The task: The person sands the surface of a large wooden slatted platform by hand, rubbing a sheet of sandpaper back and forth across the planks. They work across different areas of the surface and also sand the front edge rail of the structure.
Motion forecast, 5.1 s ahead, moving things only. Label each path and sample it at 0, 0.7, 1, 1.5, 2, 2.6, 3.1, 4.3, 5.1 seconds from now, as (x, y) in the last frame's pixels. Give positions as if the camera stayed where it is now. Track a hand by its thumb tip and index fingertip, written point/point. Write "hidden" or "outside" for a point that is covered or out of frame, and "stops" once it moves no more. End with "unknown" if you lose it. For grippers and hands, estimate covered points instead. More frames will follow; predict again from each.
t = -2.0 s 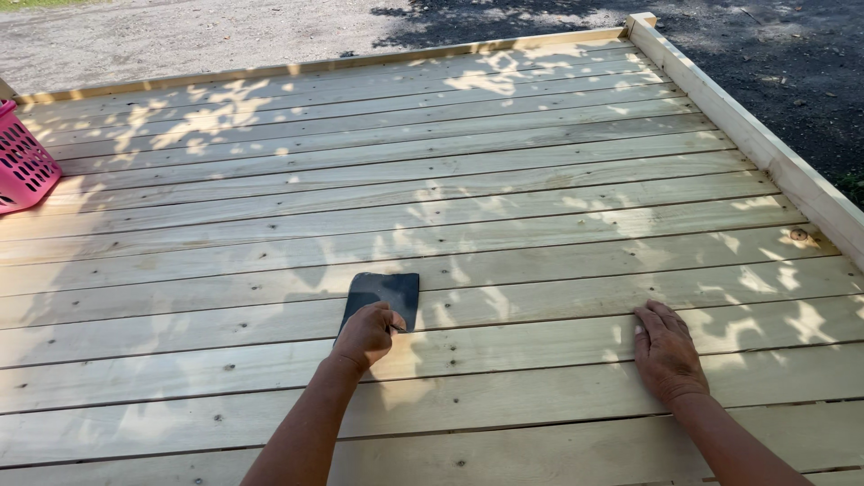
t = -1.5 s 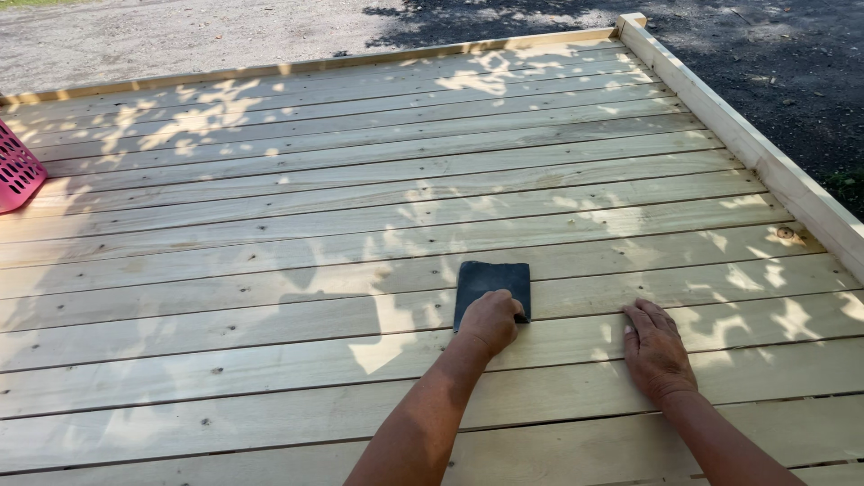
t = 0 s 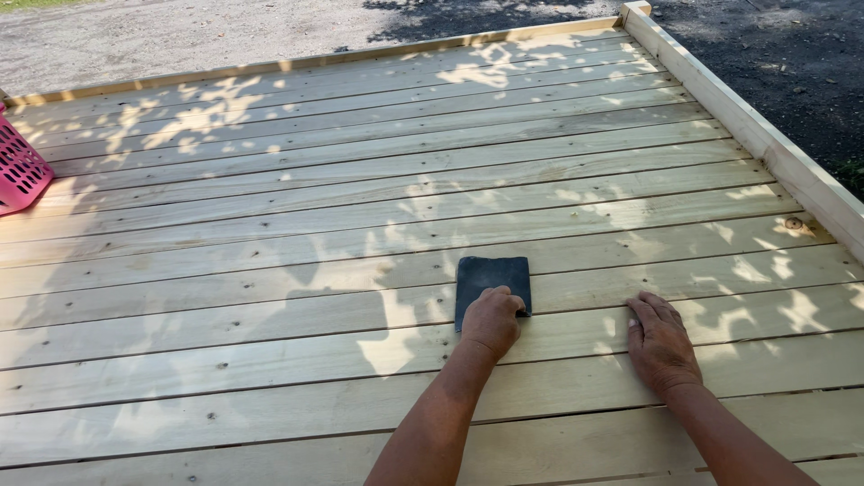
dark gray sandpaper sheet: (491, 289) (406, 298) (506, 320) (401, 340) (377, 343) (436, 336) (517, 325) (587, 315) (581, 316)
left hand: (509, 315)/(520, 310) (420, 322)/(431, 319) (519, 354)/(531, 351) (420, 376)/(428, 371) (391, 382)/(404, 372) (455, 375)/(463, 371) (535, 363)/(548, 360) (616, 351)/(618, 348) (602, 354)/(609, 354)
right hand: (630, 316)/(629, 293) (631, 314)/(632, 293) (634, 317)/(632, 295) (630, 314)/(631, 293) (628, 313)/(628, 292) (626, 313)/(622, 292) (636, 304)/(625, 288) (728, 301)/(711, 287) (791, 301)/(771, 291)

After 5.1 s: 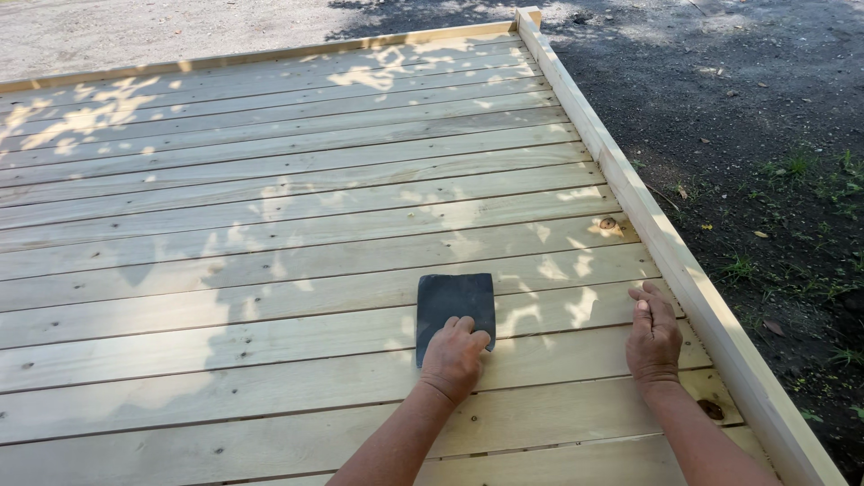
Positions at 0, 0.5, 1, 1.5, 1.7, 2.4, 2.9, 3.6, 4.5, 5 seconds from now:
dark gray sandpaper sheet: (456, 315) (462, 314) (483, 312) (548, 304) (447, 314) (461, 312) (444, 314) (488, 311) (612, 297) (610, 298)
left hand: (473, 352)/(480, 352) (486, 351)/(490, 350) (509, 349)/(512, 348) (576, 340)/(576, 343) (473, 353)/(477, 352) (482, 351)/(485, 350) (466, 352)/(472, 351) (513, 349)/(515, 346) (660, 331)/(652, 332) (667, 332)/(655, 332)
right hand: (644, 299)/(632, 289) (631, 301)/(621, 290) (638, 302)/(626, 289) (637, 303)/(625, 289) (629, 301)/(618, 290) (618, 298)/(609, 290) (616, 298)/(606, 291) (627, 304)/(615, 292) (686, 331)/(675, 308) (685, 332)/(673, 309)

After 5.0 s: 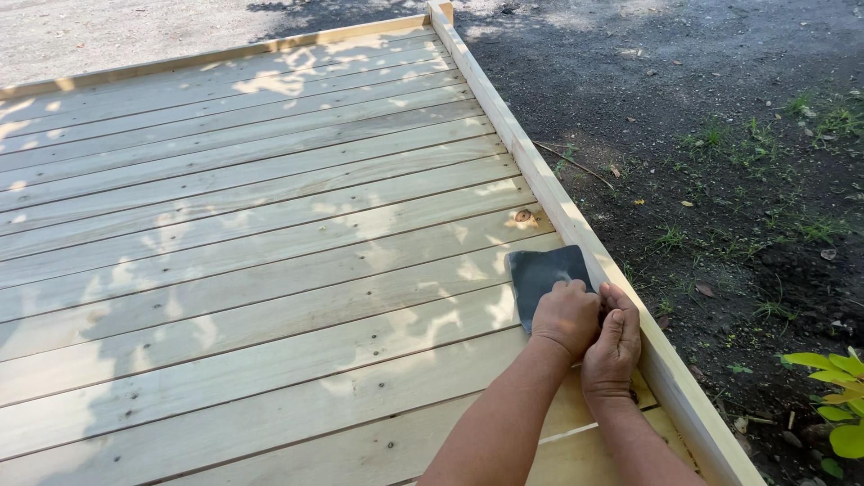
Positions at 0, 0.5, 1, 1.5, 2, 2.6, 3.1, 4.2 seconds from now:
dark gray sandpaper sheet: (551, 285) (496, 297) (374, 325) (345, 329) (329, 330) (233, 351) (222, 364) outside
left hand: (605, 312)/(595, 313) (529, 328)/(532, 329) (404, 360)/(412, 353) (369, 358)/(379, 352) (353, 356)/(364, 349) (259, 373)/(270, 365) (241, 393)/(252, 387) outside/(0, 392)
right hand: (620, 310)/(608, 288) (609, 300)/(602, 282) (599, 289)/(587, 283) (578, 285)/(571, 280) (503, 295)/(498, 291) (390, 310)/(396, 300) (309, 330)/(315, 316) (325, 324)/(331, 311)

